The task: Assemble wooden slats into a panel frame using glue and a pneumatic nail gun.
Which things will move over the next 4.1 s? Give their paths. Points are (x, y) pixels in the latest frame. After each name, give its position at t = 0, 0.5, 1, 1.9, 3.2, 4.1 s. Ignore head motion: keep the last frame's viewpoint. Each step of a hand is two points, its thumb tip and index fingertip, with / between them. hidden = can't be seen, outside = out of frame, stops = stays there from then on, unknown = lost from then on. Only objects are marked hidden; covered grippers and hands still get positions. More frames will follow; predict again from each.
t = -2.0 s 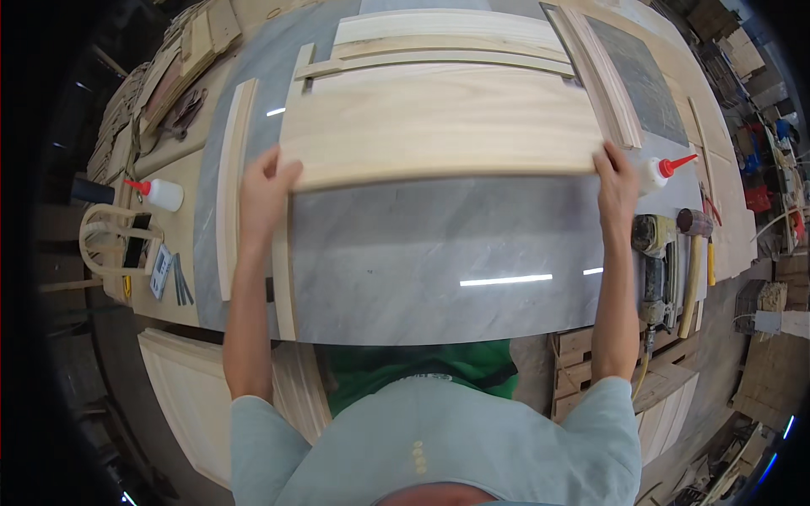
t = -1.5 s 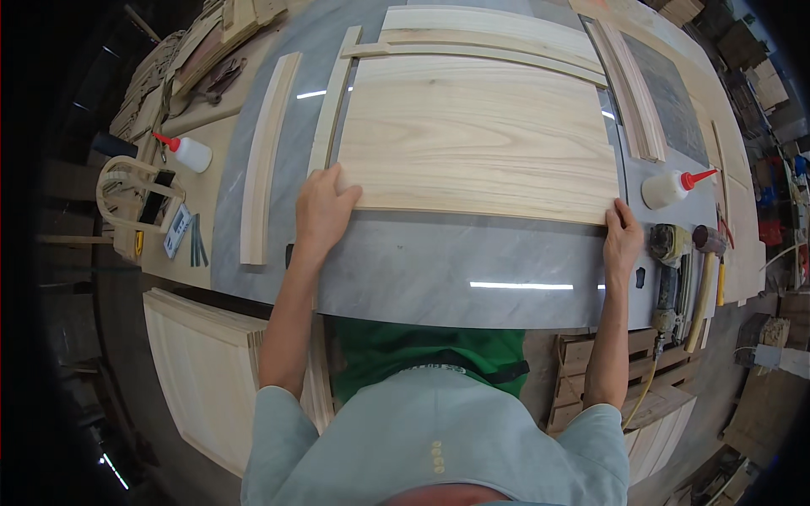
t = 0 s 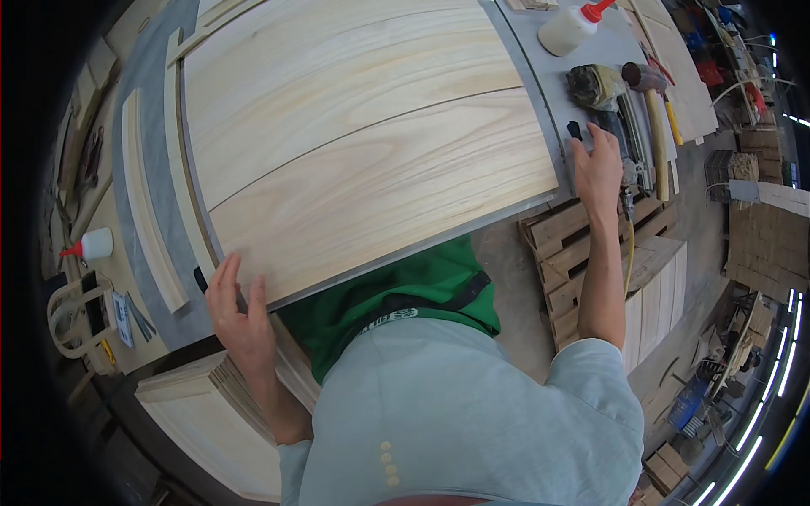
small black spacer: (575, 130) (572, 136) (544, 125) (374, 103) (254, 72) (249, 72)
small black spacer: hidden hidden hidden (397, 101) (414, 13) (443, 4)
left hand: (256, 283)/(236, 257) (323, 283)/(310, 256) (358, 271)/(354, 240) (304, 107)/(307, 94) (253, 78)/(255, 70) (152, 263)/(144, 248)
right hand: (580, 139)/(588, 127) (577, 143)/(582, 133) (551, 131)/(548, 122) (404, 117)/(392, 98) (425, 12)/(423, 10) (453, 4)/outside

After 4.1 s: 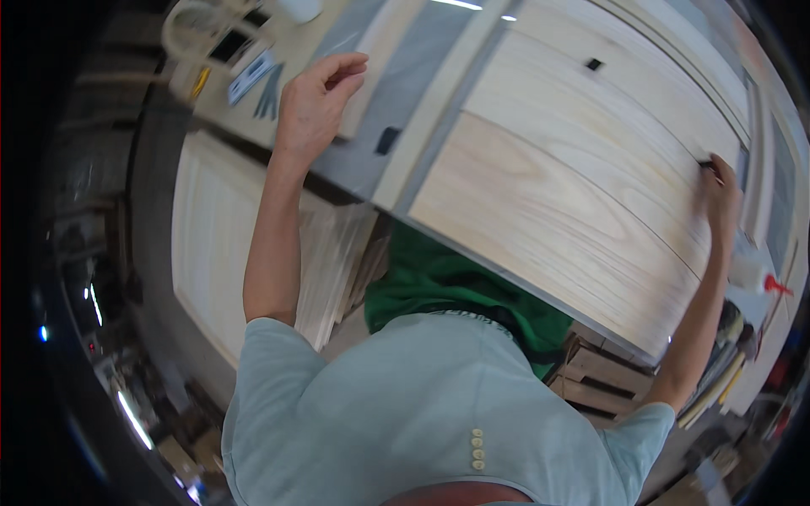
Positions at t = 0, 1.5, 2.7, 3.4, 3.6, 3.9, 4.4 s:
small black spacer: (387, 140) (381, 136) (541, 145) (530, 140) stops
small black spacer: hidden (371, 137) (671, 265) (681, 256) (681, 255) (679, 253) (675, 247)
left hand: (353, 78)/(356, 58) (376, 144)/(366, 142) (535, 142)/(540, 138) (510, 200)/(533, 178) (504, 251)/(531, 231) (509, 282)/(536, 255) (514, 288)/(538, 256)
right hand: (709, 169)/(711, 154) (498, 200)/(496, 182) (675, 263)/(674, 251) (677, 255)/(677, 244) (679, 250)/(679, 243) (676, 250)/(677, 242) (694, 285)/(701, 272)

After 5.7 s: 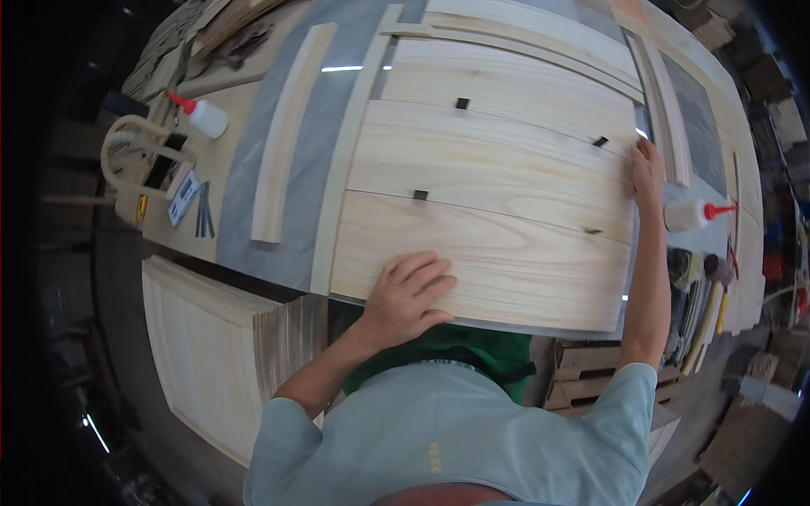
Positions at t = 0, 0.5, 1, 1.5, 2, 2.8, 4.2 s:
wide pale wooden board: (487, 263) (471, 260) (492, 268) stops
pale wooden slat: (283, 126) (283, 126) (283, 126) (291, 126) (336, 105) (522, 250) hidden
pale wooden slat: hidden hidden hidden hidden (345, 108) (508, 265) hidden
left hand: (447, 318)/(449, 281) (451, 320)/(453, 280) (333, 163)/(317, 142) (290, 134)/(274, 126) (316, 154)/(309, 120) (456, 271)/(484, 245) unknown
right hand: (632, 147)/(636, 136) (624, 143)/(626, 132) (644, 178)/(652, 164) (648, 264)/(650, 248) (640, 271)/(644, 255) (644, 224)/(652, 212) (687, 148)/(687, 151)

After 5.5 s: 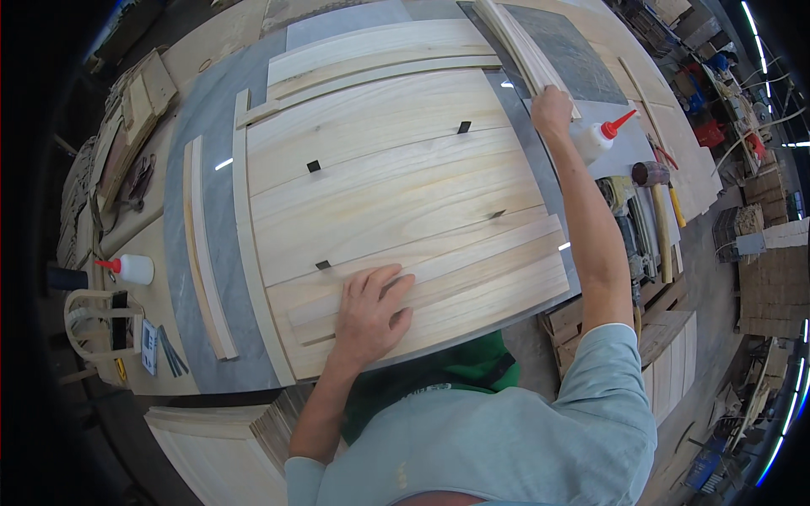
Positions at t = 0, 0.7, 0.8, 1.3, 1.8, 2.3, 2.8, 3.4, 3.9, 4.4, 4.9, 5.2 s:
pinkish wooden slat: (525, 53) (440, 313) (434, 297) (427, 282) (418, 282) stops
pinkish wooden slat: (516, 56) (442, 320) (436, 305) (438, 307) (426, 304) stops
white glue bottle with red nozzle: (592, 142) (592, 142) (592, 142) (592, 142) (592, 142) (585, 136) (482, 284) (454, 290) (483, 235) (367, 233) (352, 238) (355, 242)
right hand: (537, 97)/(545, 94) (542, 290)/(527, 273) (537, 279)/(523, 262) (543, 285)/(540, 266) (577, 252)/(579, 235) (580, 133)/(593, 116) (473, 311)/(484, 222) (473, 314)/(449, 264) (507, 239)/(490, 193) (366, 244)/(369, 201) (349, 257)/(354, 214) (356, 253)/(359, 210)

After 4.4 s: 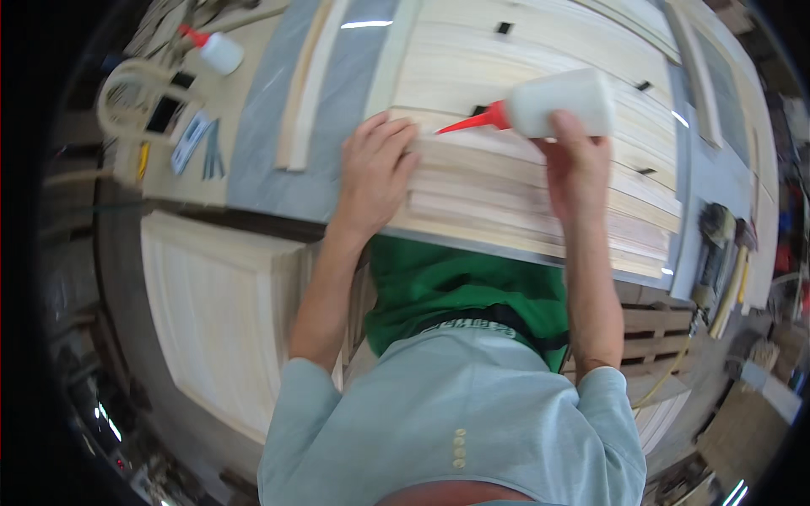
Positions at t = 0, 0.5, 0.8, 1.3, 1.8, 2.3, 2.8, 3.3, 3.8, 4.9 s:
white glue bottle with red nozzle: (554, 106) (536, 102) (543, 104) (521, 98) (559, 112) (663, 169) (712, 215) (736, 245) (613, 153) (643, 178)
left hand: (404, 157)/(405, 130) (398, 162)/(397, 136) (412, 158)/(408, 138) (408, 158)/(404, 141) (407, 159)/(403, 141) (402, 158)/(398, 141) (393, 155)/(390, 140) (393, 153)/(392, 136) (394, 162)/(394, 141) (393, 159)/(393, 153)
right hand: (552, 113)/(556, 85) (527, 116)/(533, 88) (542, 114)/(545, 86) (520, 101)/(528, 82) (559, 112)/(564, 95) (661, 171)/(664, 154) (708, 218)/(713, 205) (732, 243)/(741, 235) (614, 163)/(621, 125) (636, 185)/(649, 158)

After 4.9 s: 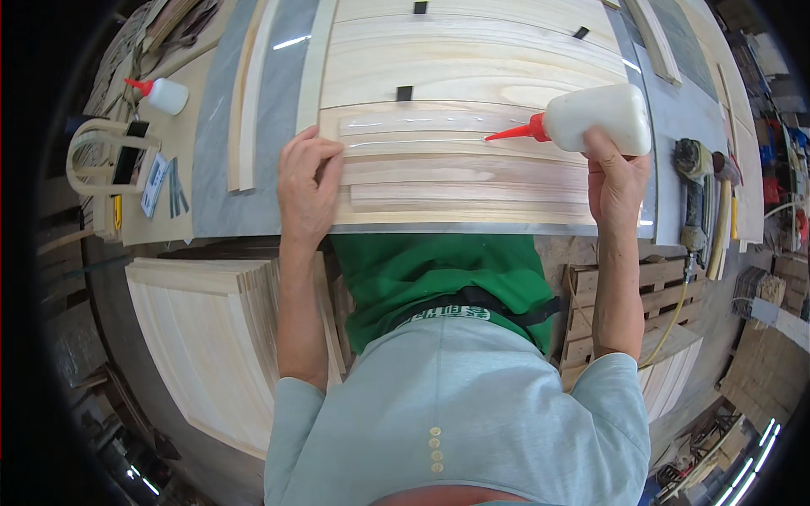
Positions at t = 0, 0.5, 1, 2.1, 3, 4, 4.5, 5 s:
white glue bottle with red nozzle: (592, 120) (675, 166) (712, 193) (475, 119) (678, 195) (558, 162) (483, 148) (580, 176)
left hand: (337, 156)/(336, 151) (328, 157)/(328, 152) (327, 157)/(328, 149) (336, 168)/(338, 151) (321, 170)/(322, 152) (349, 191)/(330, 145) stops
right hand: (590, 131)/(601, 102) (673, 176)/(685, 154) (711, 199)/(723, 186) (460, 143)/(485, 95) (676, 203)/(690, 180) (558, 179)/(571, 126) (474, 169)/(494, 121) (582, 193)/(595, 154)

